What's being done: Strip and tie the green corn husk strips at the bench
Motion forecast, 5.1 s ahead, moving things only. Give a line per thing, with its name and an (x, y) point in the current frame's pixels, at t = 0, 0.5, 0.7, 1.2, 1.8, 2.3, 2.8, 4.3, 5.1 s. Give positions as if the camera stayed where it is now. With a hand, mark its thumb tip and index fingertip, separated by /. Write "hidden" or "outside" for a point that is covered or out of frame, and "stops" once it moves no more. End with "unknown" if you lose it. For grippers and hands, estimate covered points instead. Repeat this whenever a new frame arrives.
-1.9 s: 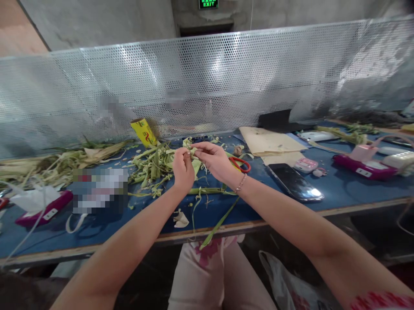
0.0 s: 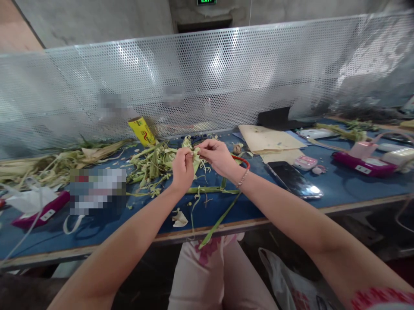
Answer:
left hand: (191, 154)/(192, 156) (188, 150)/(189, 154) (190, 146)/(189, 152) (197, 147)/(193, 155) (197, 152)/(192, 155) (199, 157)/(194, 156) (195, 148)/(192, 155) (196, 153)/(194, 156) (193, 150)/(190, 154)
right hand: (195, 151)/(198, 150) (193, 155)/(199, 151) (198, 153)/(197, 151) (196, 157)/(198, 157) (197, 160)/(195, 159) (197, 156)/(199, 155) (198, 153)/(197, 148) (202, 152)/(201, 153) (197, 151)/(196, 151)

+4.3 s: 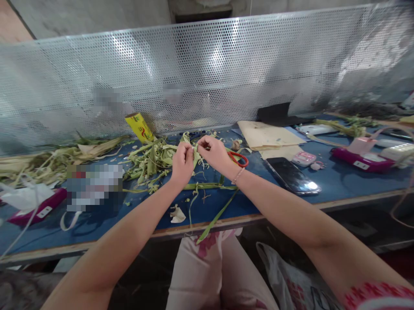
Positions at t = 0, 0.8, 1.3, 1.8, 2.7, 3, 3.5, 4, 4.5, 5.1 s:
small pale green corn husk strip: (195, 147) (192, 147) (193, 147) (194, 147) (192, 148) (189, 150) stops
left hand: (194, 149)/(191, 152) (191, 146)/(187, 150) (191, 147)/(188, 152) (190, 146)/(188, 151) (188, 143)/(187, 151) (184, 145)/(184, 150) (185, 145)/(184, 149) (186, 151)/(182, 154) (183, 146)/(183, 151) (185, 147)/(184, 151)
right hand: (199, 148)/(199, 149) (195, 147)/(193, 147) (196, 144)/(198, 147) (197, 143)/(198, 146) (191, 150)/(197, 147) (188, 153)/(194, 149) (190, 153)/(193, 149) (191, 153)/(190, 153) stops

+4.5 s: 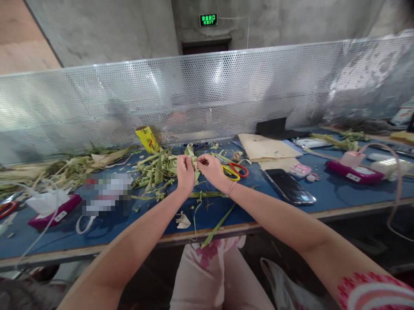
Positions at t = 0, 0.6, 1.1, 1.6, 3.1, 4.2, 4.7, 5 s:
left hand: (189, 157)/(189, 162) (192, 158)/(191, 161) (190, 158)/(190, 162) (190, 155)/(190, 159) (196, 157)/(196, 160) (201, 159)/(194, 157) stops
right hand: (198, 164)/(196, 164) (196, 165)/(195, 163) (196, 166)/(192, 170) (198, 160)/(196, 161) (198, 157)/(202, 162) (204, 158)/(201, 156) stops

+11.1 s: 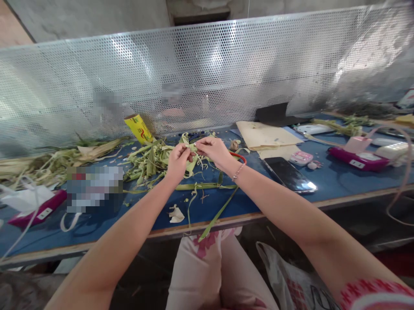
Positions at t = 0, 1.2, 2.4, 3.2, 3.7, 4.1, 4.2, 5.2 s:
left hand: (192, 148)/(191, 150) (193, 148)/(192, 147) (193, 149)/(189, 147) (195, 150)/(191, 149) (195, 150)/(192, 149) (195, 150)/(192, 151) (194, 150)/(191, 151) (186, 146)/(182, 149)

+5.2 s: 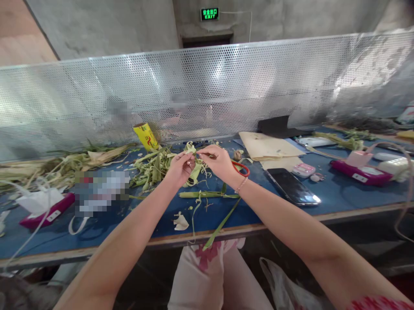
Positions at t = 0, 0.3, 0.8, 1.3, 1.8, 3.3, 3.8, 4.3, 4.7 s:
small pale green corn husk strip: (193, 153) (194, 153) (197, 154) (195, 154) (195, 154) (200, 153) stops
left hand: (193, 154)/(189, 157) (193, 155)/(189, 158) (198, 157)/(195, 158) (198, 156)/(194, 157) (199, 157)/(194, 157) (200, 159)/(198, 160) (200, 161)/(197, 159) (202, 162)/(198, 157) (201, 165)/(200, 156)
right hand: (201, 155)/(196, 156) (199, 156)/(196, 154) (202, 155)/(201, 155) (201, 157)/(201, 157) (199, 157)/(201, 156) (202, 156)/(203, 152) (201, 156)/(204, 157) (202, 152)/(205, 150) (208, 149)/(210, 147)

